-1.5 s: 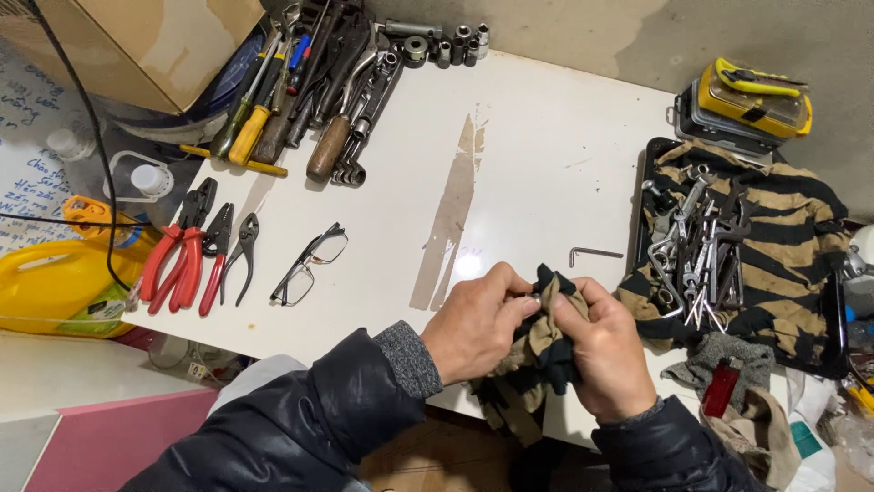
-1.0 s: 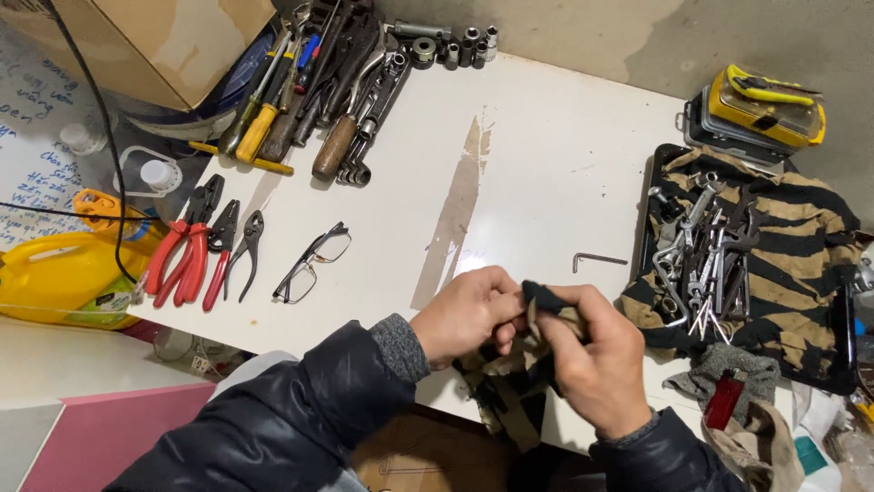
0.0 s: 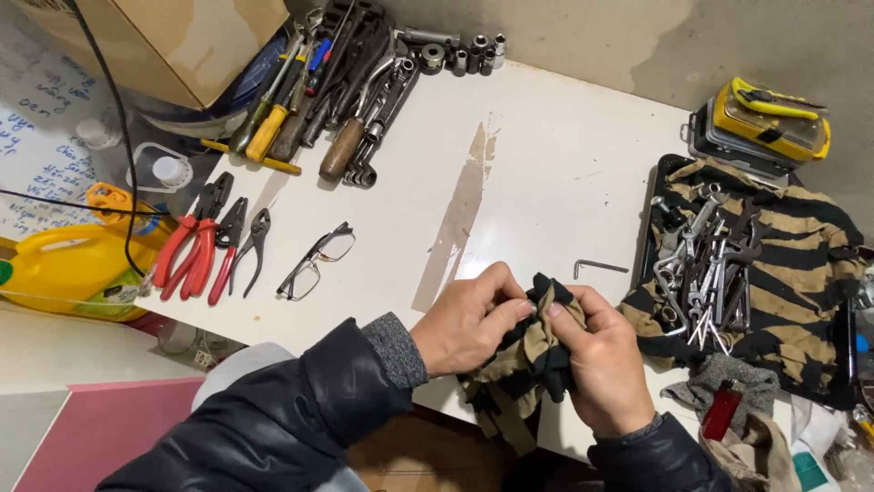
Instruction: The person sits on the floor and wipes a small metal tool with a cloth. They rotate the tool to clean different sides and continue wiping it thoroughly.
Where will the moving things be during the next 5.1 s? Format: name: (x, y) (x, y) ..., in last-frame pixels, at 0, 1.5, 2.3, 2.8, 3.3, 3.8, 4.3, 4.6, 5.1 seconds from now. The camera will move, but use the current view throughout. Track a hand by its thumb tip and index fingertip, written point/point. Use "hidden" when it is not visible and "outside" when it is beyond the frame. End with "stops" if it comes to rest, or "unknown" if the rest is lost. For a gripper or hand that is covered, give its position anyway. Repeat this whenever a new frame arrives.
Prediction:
small chrome socket: (529, 305) (543, 294) (525, 292) (529, 278) (540, 288) (542, 298) (527, 313) (527, 307) (519, 315)
black and tan striped cloth: (526, 358) (539, 342) (530, 344) (536, 345) (529, 350) (538, 361) (518, 366) (539, 366) (515, 368)
left hand: (520, 307)/(511, 309) (525, 284)/(517, 294) (519, 283)/(527, 290) (516, 272)/(521, 280) (524, 274)/(535, 274) (532, 289)/(544, 291) (521, 296)/(519, 317) (532, 312)/(536, 305) (520, 293)/(512, 318)
right hand: (552, 313)/(542, 295) (574, 282)/(557, 272) (555, 307)/(549, 278) (584, 292)/(566, 295) (559, 305)/(556, 283) (552, 316)/(552, 303) (555, 326)/(546, 316) (553, 325)/(551, 311) (546, 324)/(534, 316)

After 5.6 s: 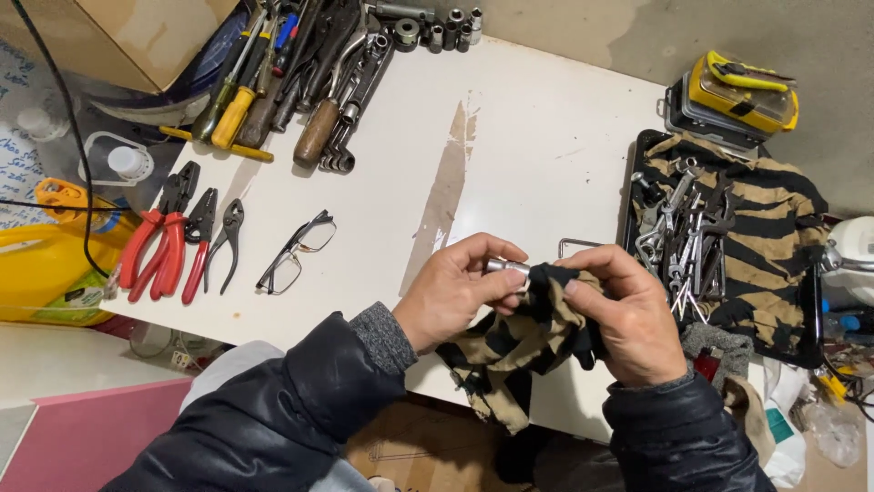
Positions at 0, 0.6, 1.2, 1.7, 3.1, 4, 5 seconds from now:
small chrome socket: (508, 269) hidden hidden hidden (514, 289) (536, 294) hidden
left hand: (518, 274)/(519, 257) (514, 270)/(518, 280) (507, 265)/(510, 277) (510, 270)/(510, 277) (512, 267)/(509, 268) (523, 283)/(518, 287) (501, 265)/(506, 290)
right hand: (565, 287)/(567, 266) (538, 304)/(534, 271) (523, 293)/(515, 261) (540, 291)/(525, 263) (533, 291)/(525, 267) (564, 268)/(550, 248) (517, 306)/(512, 273)

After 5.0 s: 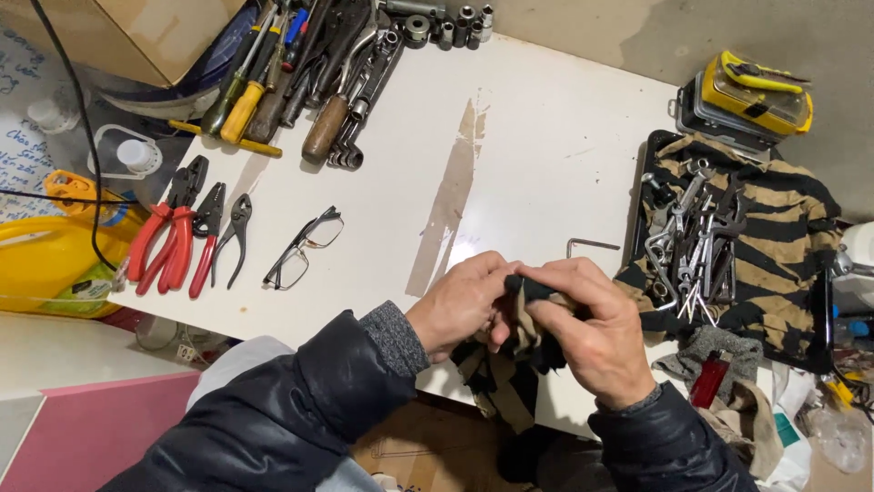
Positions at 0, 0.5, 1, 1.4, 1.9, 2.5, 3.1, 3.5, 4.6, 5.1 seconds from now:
black and tan striped cloth: (522, 344) (520, 348) (530, 342) (535, 341) stops
left hand: (511, 265)/(516, 290) (518, 268)/(512, 292) (535, 290)/(533, 268) (530, 307)/(540, 288) (530, 308)/(538, 287) (529, 310)/(530, 285) (522, 313)/(527, 290) (534, 309)/(528, 284) (541, 303)/(535, 279) (540, 298)/(534, 280)
right hand: (527, 307)/(523, 273) (537, 309)/(531, 286) (557, 278)/(559, 258) (544, 282)/(545, 269) (550, 281)/(553, 278) (548, 286)/(550, 281) (542, 287)/(544, 287) (551, 296)/(548, 276) (564, 292)/(557, 267) (558, 300)/(557, 269)

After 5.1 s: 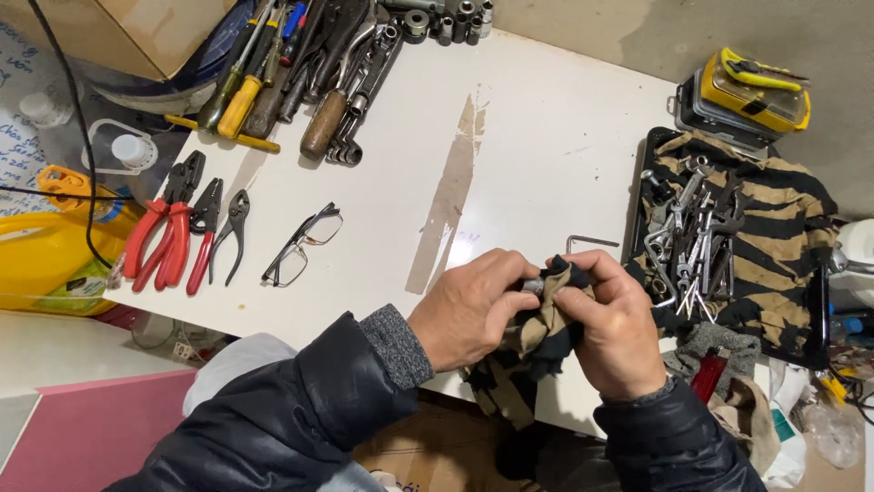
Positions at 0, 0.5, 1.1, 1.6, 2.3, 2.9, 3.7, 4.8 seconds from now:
left hand: (539, 296)/(533, 278) (527, 303)/(529, 279) (520, 308)/(523, 286) (522, 308)/(523, 285) (531, 307)/(531, 280) (520, 305)/(524, 284) (521, 301)/(525, 281) (531, 300)/(524, 273)

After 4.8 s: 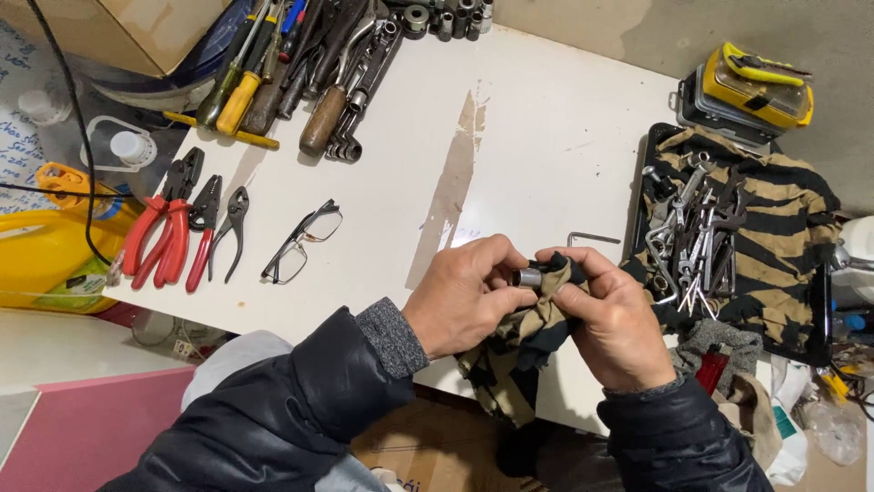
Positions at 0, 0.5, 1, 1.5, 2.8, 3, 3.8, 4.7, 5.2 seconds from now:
left hand: (528, 295)/(520, 268) (530, 296)/(520, 272) (529, 298)/(526, 275) (528, 298)/(519, 272) (519, 304)/(525, 253) (508, 305)/(528, 252) (518, 299)/(519, 273) (510, 258)/(509, 263) (510, 259)/(509, 265)
right hand: (551, 287)/(545, 253) (552, 293)/(551, 253) (545, 282)/(545, 270) (549, 284)/(544, 260) (537, 286)/(541, 283) (529, 295)/(538, 286) (540, 283)/(543, 269) (535, 287)/(520, 246) (529, 291)/(532, 259)

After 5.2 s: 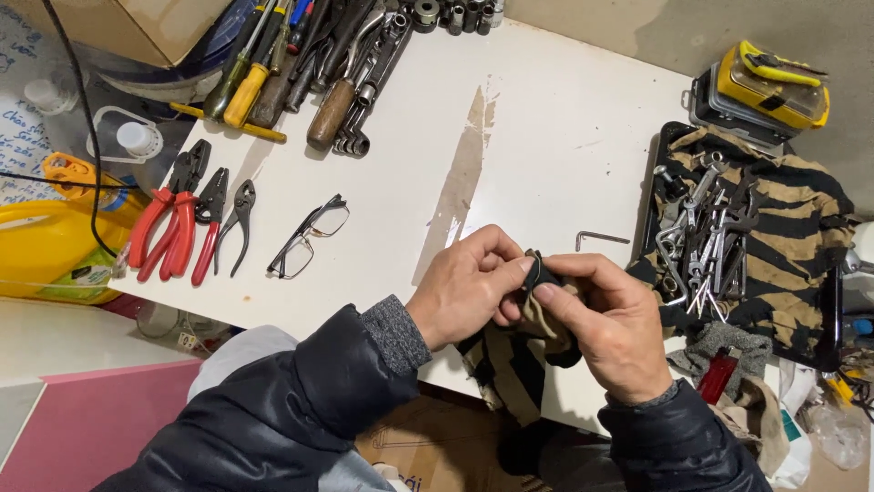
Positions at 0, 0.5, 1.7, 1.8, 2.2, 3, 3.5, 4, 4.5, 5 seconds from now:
small chrome socket: hidden hidden hidden (532, 267) (539, 281) (529, 277) (527, 266) (526, 246) (526, 257) (533, 268)
black and tan striped cloth: (522, 342) (539, 346) (534, 340) (538, 331) (539, 345) (533, 348) (529, 343) (522, 337) (529, 324) (520, 354)
left hand: (520, 262)/(519, 268) (532, 272)/(535, 268) (517, 257)/(512, 268) (513, 248)/(509, 264) (525, 260)/(520, 265) (527, 283)/(524, 265) (527, 278)/(527, 260) (532, 253)/(527, 234) (526, 252)/(533, 235) (525, 253)/(535, 246)
right hand: (540, 295)/(543, 263) (558, 282)/(545, 276) (555, 286)/(550, 267) (580, 270)/(573, 257) (563, 289)/(557, 278) (558, 295)/(551, 274) (550, 279)/(548, 263) (555, 266)/(555, 252) (606, 246)/(616, 234) (554, 284)/(547, 273)

